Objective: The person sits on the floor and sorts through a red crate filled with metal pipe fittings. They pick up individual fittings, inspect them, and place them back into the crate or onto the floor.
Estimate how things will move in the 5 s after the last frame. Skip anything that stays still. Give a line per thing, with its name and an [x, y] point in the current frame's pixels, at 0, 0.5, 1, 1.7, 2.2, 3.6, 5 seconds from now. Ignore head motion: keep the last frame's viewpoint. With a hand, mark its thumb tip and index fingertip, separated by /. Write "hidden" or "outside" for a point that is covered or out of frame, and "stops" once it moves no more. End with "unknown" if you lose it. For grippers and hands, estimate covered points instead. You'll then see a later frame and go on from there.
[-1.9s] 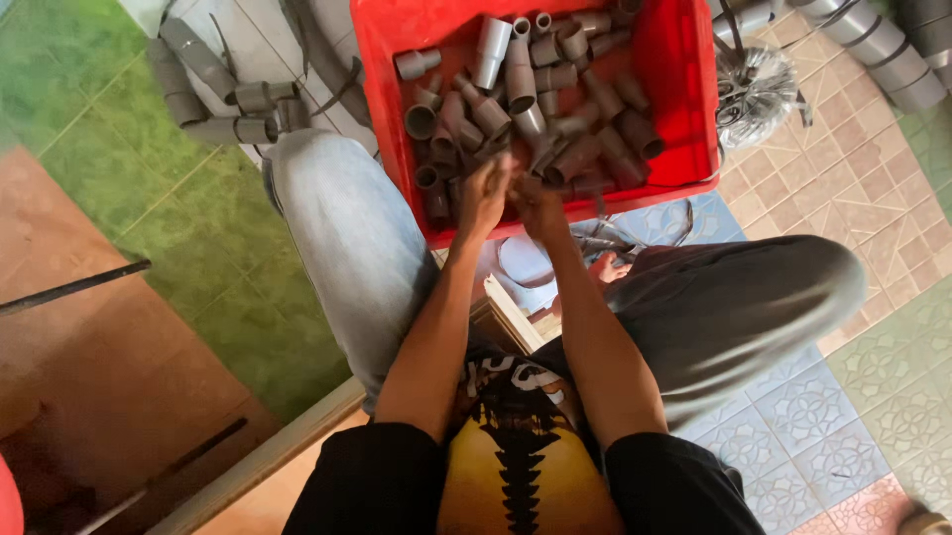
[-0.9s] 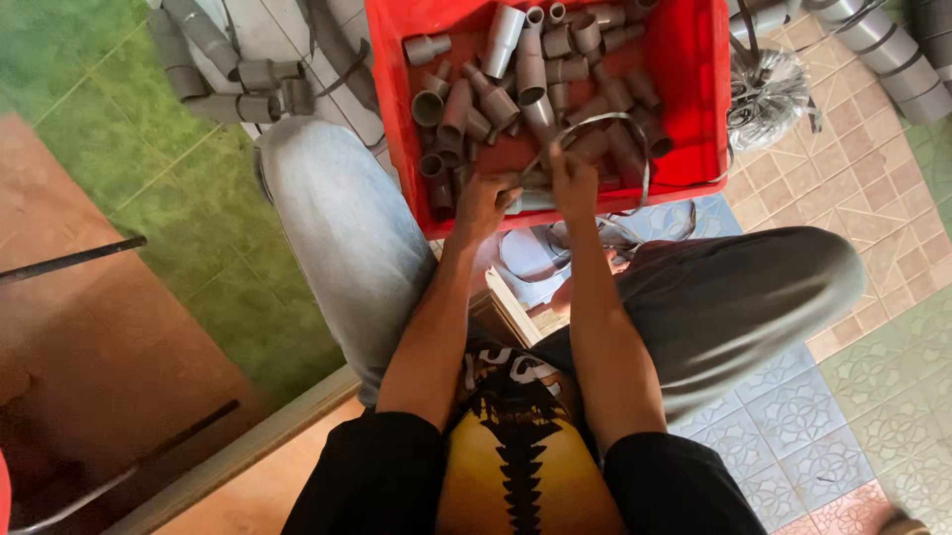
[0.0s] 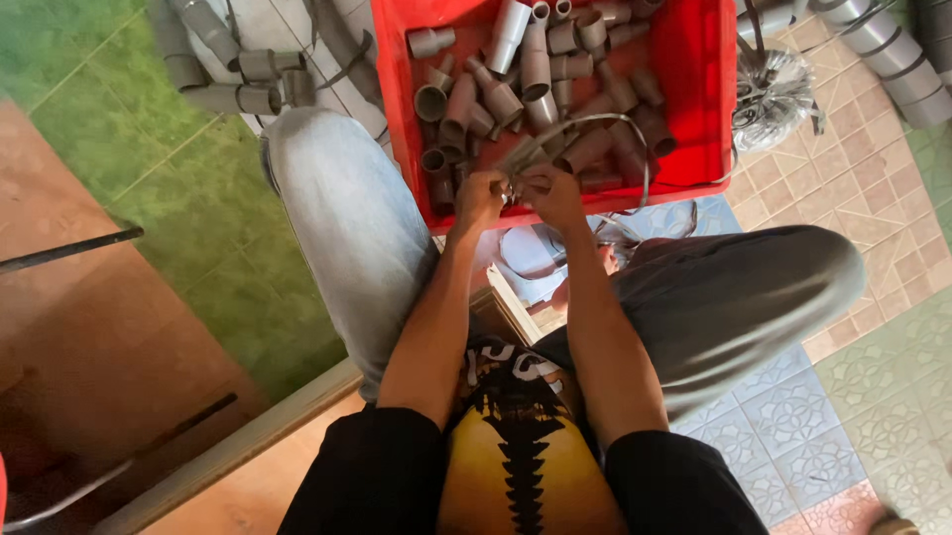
gray pipe fitting: [518, 159] [518, 157] [514, 157] [511, 156] [521, 155] [527, 155] [510, 187]
long dark rubber strip: [602, 117] [585, 124] [584, 120] [598, 106] [564, 165] [560, 103] [529, 174]
right hand: [514, 193]/[515, 171] [508, 183]/[507, 178] [505, 176]/[507, 173] [507, 180]/[512, 174] [508, 178]/[516, 172] [515, 174]/[529, 156] [509, 174]/[524, 158]

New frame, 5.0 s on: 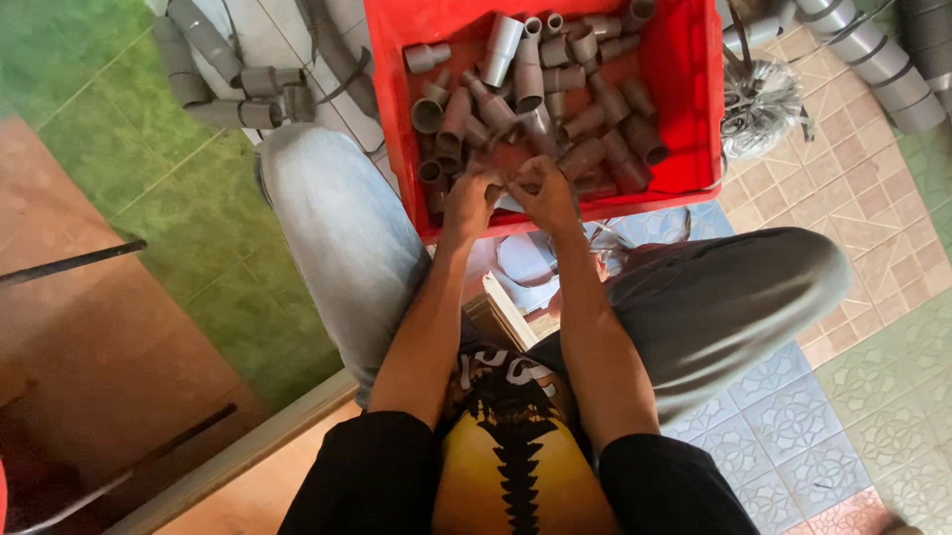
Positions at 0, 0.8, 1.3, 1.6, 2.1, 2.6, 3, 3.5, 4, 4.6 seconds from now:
gray pipe fitting: [506, 195] [508, 198] [508, 194] [502, 185] [513, 191] [516, 194] [515, 195] [519, 212] [497, 200] [504, 212]
long dark rubber strip: [524, 181] [527, 131] [517, 117] [525, 132] [553, 159] [569, 183] [562, 176] [563, 210] [505, 174] [545, 236]
left hand: [509, 187]/[505, 180] [514, 195]/[511, 187] [509, 190]/[510, 185] [515, 196]/[505, 188] [528, 199]/[523, 204] [531, 191]/[525, 210] [529, 174]/[524, 205] [541, 178]/[534, 212] [461, 152]/[479, 175] [517, 218]/[513, 212]
right hand: [504, 182]/[518, 166] [508, 186]/[522, 175] [516, 184]/[528, 178] [507, 190]/[522, 180] [510, 192]/[521, 184] [518, 200]/[515, 190] [517, 197]/[515, 188] [504, 213]/[502, 214] [492, 202]/[491, 190] [493, 213]/[500, 187]

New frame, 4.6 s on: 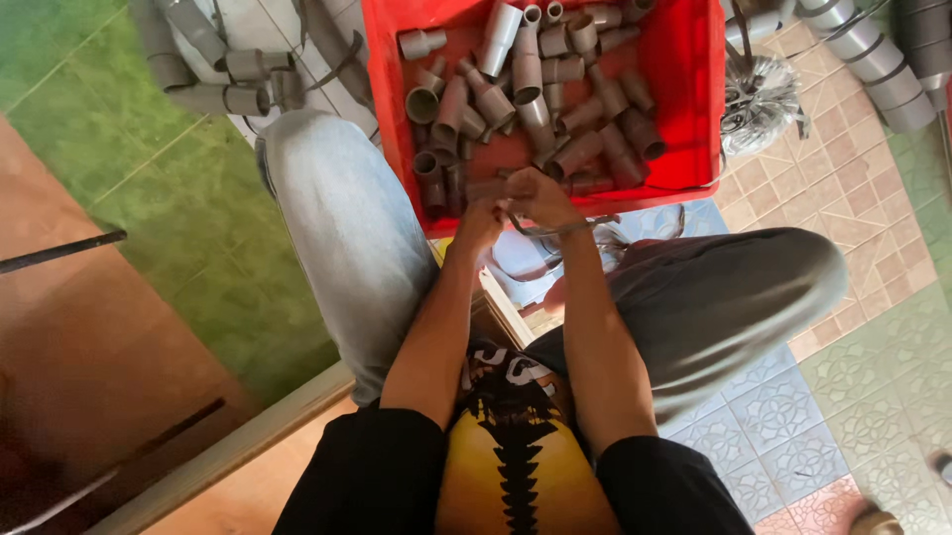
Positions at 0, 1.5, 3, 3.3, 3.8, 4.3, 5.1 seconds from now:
gray pipe fitting: [501, 205] [495, 179] [464, 193] [452, 201] [446, 196] [448, 183] [454, 197]
long dark rubber strip: [543, 230] [577, 197] [529, 148] [536, 175] [534, 157] [534, 149] [522, 173]
left hand: [515, 211]/[511, 205] [508, 177]/[502, 187] [489, 217]/[482, 184] [481, 211]/[471, 187] [472, 214]/[469, 199] [461, 208]/[458, 196] [480, 216]/[446, 175]
right hand: [490, 206]/[498, 179] [475, 191]/[479, 192] [466, 178]/[475, 193] [457, 184]/[470, 193] [463, 170]/[463, 188] [460, 167]/[468, 170] [444, 170]/[448, 171]

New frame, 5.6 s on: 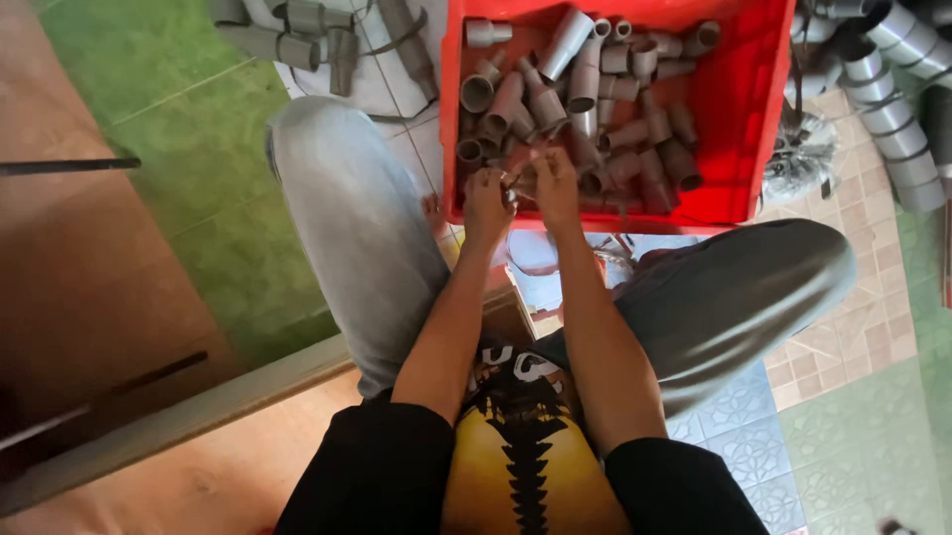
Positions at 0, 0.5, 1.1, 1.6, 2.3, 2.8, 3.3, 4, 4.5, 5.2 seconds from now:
gray pipe fitting: [510, 187] [530, 198] [555, 192] [571, 196] [594, 235] [592, 249] [564, 251] hidden hidden hidden
long dark rubber strip: [582, 146] [615, 190] [670, 182] [686, 206] [672, 225] [686, 218] [629, 253] [556, 271] [554, 283] [564, 264]
left hand: [520, 201]/[506, 171] [533, 210]/[530, 189] [570, 207]/[562, 199] [586, 212]/[578, 213] [611, 230]/[598, 237] [598, 254]/[590, 265] [570, 262]/[570, 265] [565, 280]/[556, 277] [501, 266]/[495, 263] [565, 259]/[554, 253]
right hand: [525, 156]/[522, 165] [545, 173]/[547, 181] [570, 186]/[568, 196] [672, 190]/[660, 190] [638, 211]/[622, 214] [680, 234]/[675, 237] [590, 246]/[584, 252] [582, 279]/[569, 266] [577, 284]/[569, 275] [580, 270]/[570, 266]

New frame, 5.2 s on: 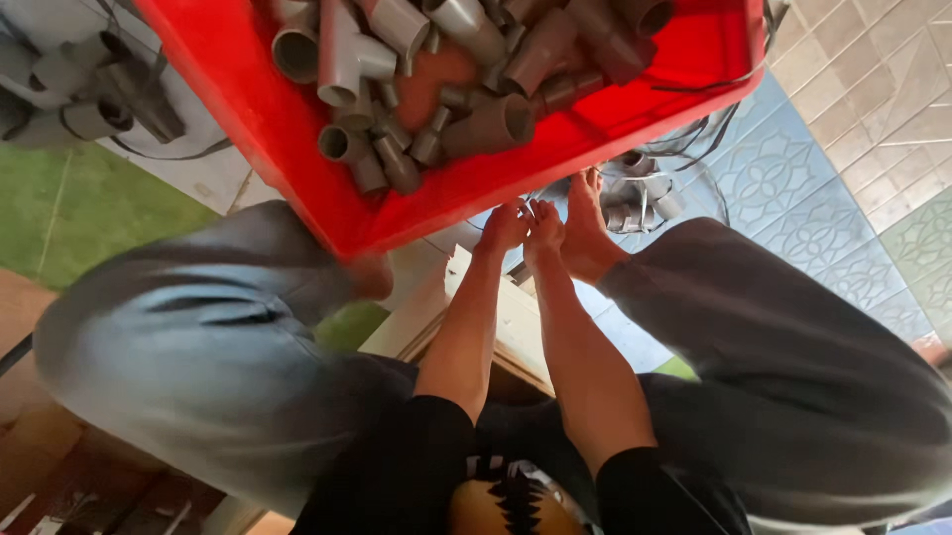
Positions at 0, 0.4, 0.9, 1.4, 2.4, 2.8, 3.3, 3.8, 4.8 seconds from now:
gray pipe fitting: hidden [524, 220] [517, 232] [508, 247] [466, 235] [415, 223] [402, 234] [351, 226] [427, 203]
long dark rubber strip: [528, 213] [539, 186] [552, 193] [556, 208] [566, 226] [490, 178] [477, 183] [425, 200] [343, 122]
left hand: [516, 227]/[505, 218] [543, 218]/[529, 207] [539, 236]/[525, 220] [530, 266]/[522, 249] [490, 231]/[488, 249] [445, 225]/[448, 231] [429, 220]/[434, 231] [379, 205]/[353, 198] [440, 161]/[452, 181]
right hand: [558, 196]/[544, 198] [558, 192]/[531, 193] [527, 206]/[516, 214] [516, 227]/[515, 229] [453, 236]/[463, 188] [531, 132]/[530, 104] [427, 183]/[457, 188] [461, 193]/[464, 180] [438, 210]/[437, 193]

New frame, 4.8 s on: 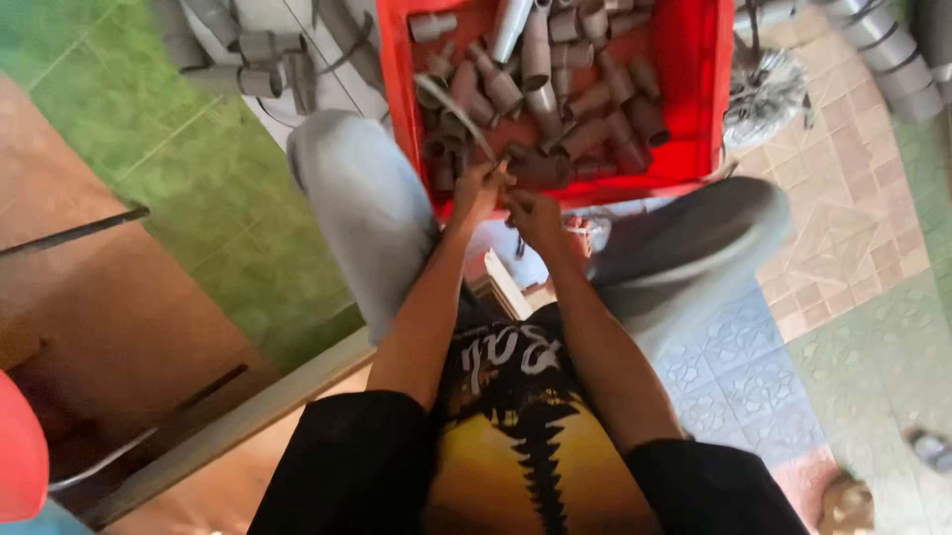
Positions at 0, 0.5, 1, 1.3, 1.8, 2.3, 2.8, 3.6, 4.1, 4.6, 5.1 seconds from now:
gray pipe fitting: [498, 190] [505, 212] [498, 213] [493, 218] [494, 212] [495, 227] [485, 213] [495, 222] [501, 209] [511, 201] [513, 196]
long dark rubber strip: [467, 123] [496, 140] [499, 178] [501, 184] [491, 158] [478, 149] [468, 137] [499, 149] [503, 142] [511, 137] [514, 157]
left hand: [521, 161]/[519, 181] [517, 163]/[518, 177] [508, 180]/[510, 191] [511, 178]/[512, 186] [512, 181]/[504, 202] [511, 210]/[491, 236] [507, 191]/[509, 207] [508, 181]/[505, 200] [513, 175]/[513, 199] [521, 167]/[523, 187] [531, 178]/[525, 193]
right hand: [505, 196]/[504, 188] [498, 209]/[492, 211] [492, 216]/[486, 222] [485, 208]/[479, 217] [486, 213]/[480, 221] [490, 244]/[492, 234] [480, 236]/[477, 230] [488, 218]/[479, 223] [498, 207]/[493, 216] [510, 202]/[501, 201] [512, 195]/[506, 202]

